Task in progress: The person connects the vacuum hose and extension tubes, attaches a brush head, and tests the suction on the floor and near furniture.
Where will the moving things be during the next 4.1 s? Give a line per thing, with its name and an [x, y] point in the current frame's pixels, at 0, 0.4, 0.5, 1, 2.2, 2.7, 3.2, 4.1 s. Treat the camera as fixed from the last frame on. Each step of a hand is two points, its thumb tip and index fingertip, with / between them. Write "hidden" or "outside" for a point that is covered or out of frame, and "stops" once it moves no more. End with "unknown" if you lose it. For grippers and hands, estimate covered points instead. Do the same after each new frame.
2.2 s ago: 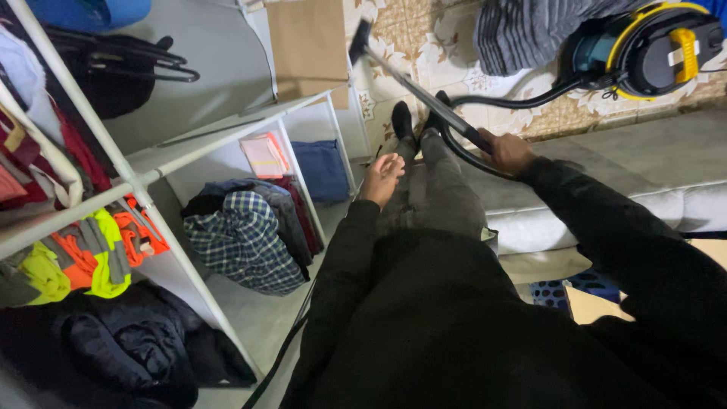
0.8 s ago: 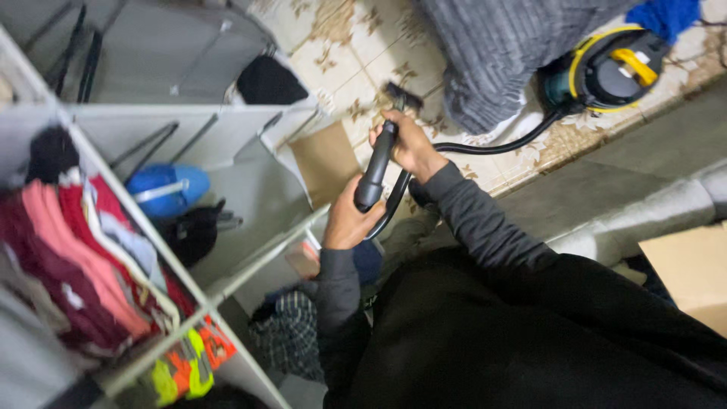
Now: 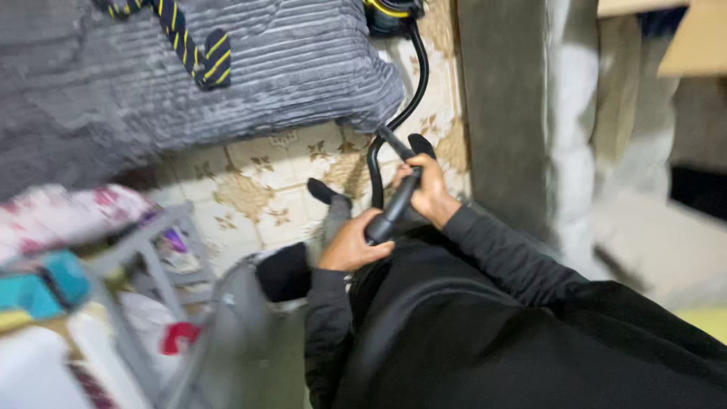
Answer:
vacuum wand with brush head and black hose: [396, 144] [424, 142] [427, 140] [398, 157] [365, 214] [352, 204] [382, 190] [384, 208]
left hand: [395, 247]/[386, 219] [375, 259]/[373, 230] [373, 258]/[374, 229] [337, 293]/[346, 259] [262, 280]/[273, 258] [260, 261]/[267, 249] [328, 226]/[330, 215] [325, 233]/[331, 220]
right hand: [411, 160]/[408, 166] [420, 179]/[412, 178] [416, 176]/[409, 177] [396, 200]/[384, 194] [334, 230]/[323, 230] [315, 221]/[300, 225] [374, 192]/[365, 194] [379, 209]/[371, 207]

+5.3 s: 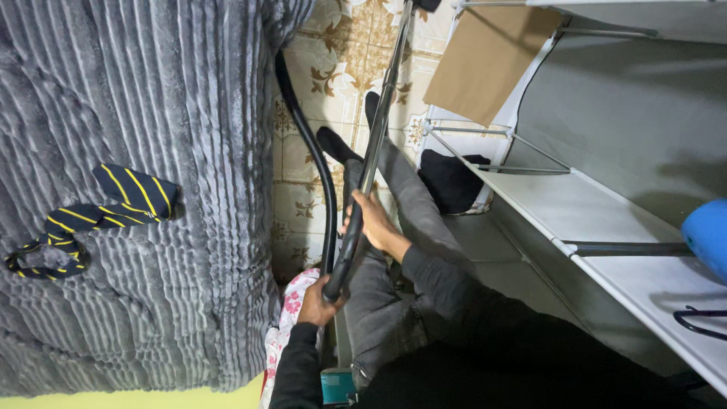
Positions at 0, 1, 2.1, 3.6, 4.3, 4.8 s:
vacuum wand with brush head and black hose: [379, 125] [361, 153] [369, 91] outside outside outside
left hand: [346, 296]/[340, 285] [304, 328]/[297, 312] [430, 286]/[429, 270] [399, 166]/[392, 163] [420, 84]/[414, 84] [401, 17]/[395, 24]
right hand: [355, 190]/[357, 193] [326, 228]/[329, 232] [390, 201]/[385, 203] [454, 97]/[453, 99] outside outside

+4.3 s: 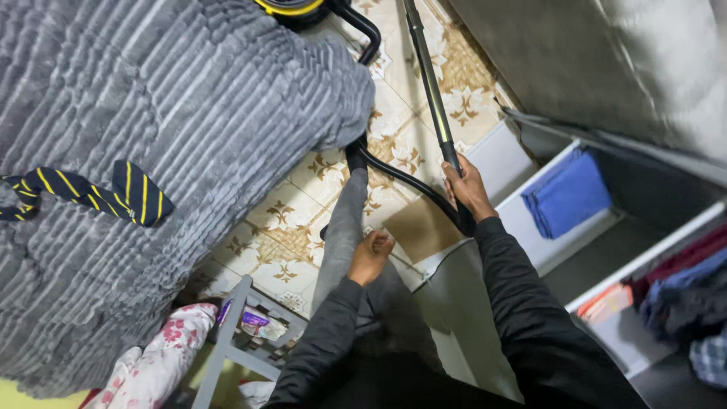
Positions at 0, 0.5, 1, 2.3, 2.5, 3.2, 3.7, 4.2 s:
vacuum wand with brush head and black hose: [433, 91] outside [438, 53] [389, 166] [363, 193] [434, 159] [362, 217] [333, 240]
left hand: [392, 244]/[387, 238] [402, 207]/[397, 204] [419, 195]/[413, 193] [369, 316]/[351, 289] [323, 347]/[308, 320] [394, 281]/[379, 261] [316, 342]/[300, 316] [273, 350]/[263, 324]
right hand: [442, 166]/[443, 158] [413, 53]/[415, 53] [473, 154]/[473, 159] [367, 222]/[367, 234] [328, 253]/[325, 270] [412, 194]/[408, 202] [326, 261]/[321, 266] [299, 269]/[287, 286]

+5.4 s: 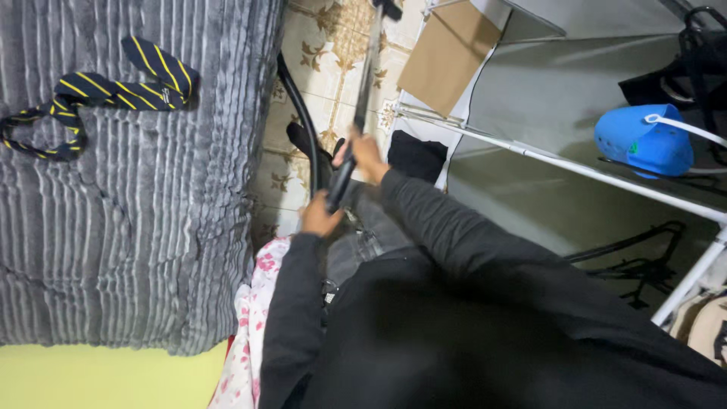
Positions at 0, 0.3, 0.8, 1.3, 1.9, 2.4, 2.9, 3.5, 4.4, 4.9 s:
vacuum wand with brush head and black hose: [362, 100] [403, 60] [360, 123] [378, 80] outside [394, 1] outside outside outside outside
left hand: [342, 211]/[325, 190] [383, 174]/[371, 163] [319, 239]/[311, 221] [346, 202]/[334, 183] [344, 165]/[311, 159] [411, 113]/[392, 101] [404, 114]/[391, 108] [404, 120]/[392, 115] [411, 121]/[398, 115] [422, 110]/[410, 104]
right hand: [352, 126]/[347, 142] [396, 91]/[393, 100] [338, 166]/[335, 170] [355, 129]/[355, 140] [381, 1]/[376, 14] [367, 55]/[362, 73] outside outside/[411, 11] outside [409, 24]/[413, 35]

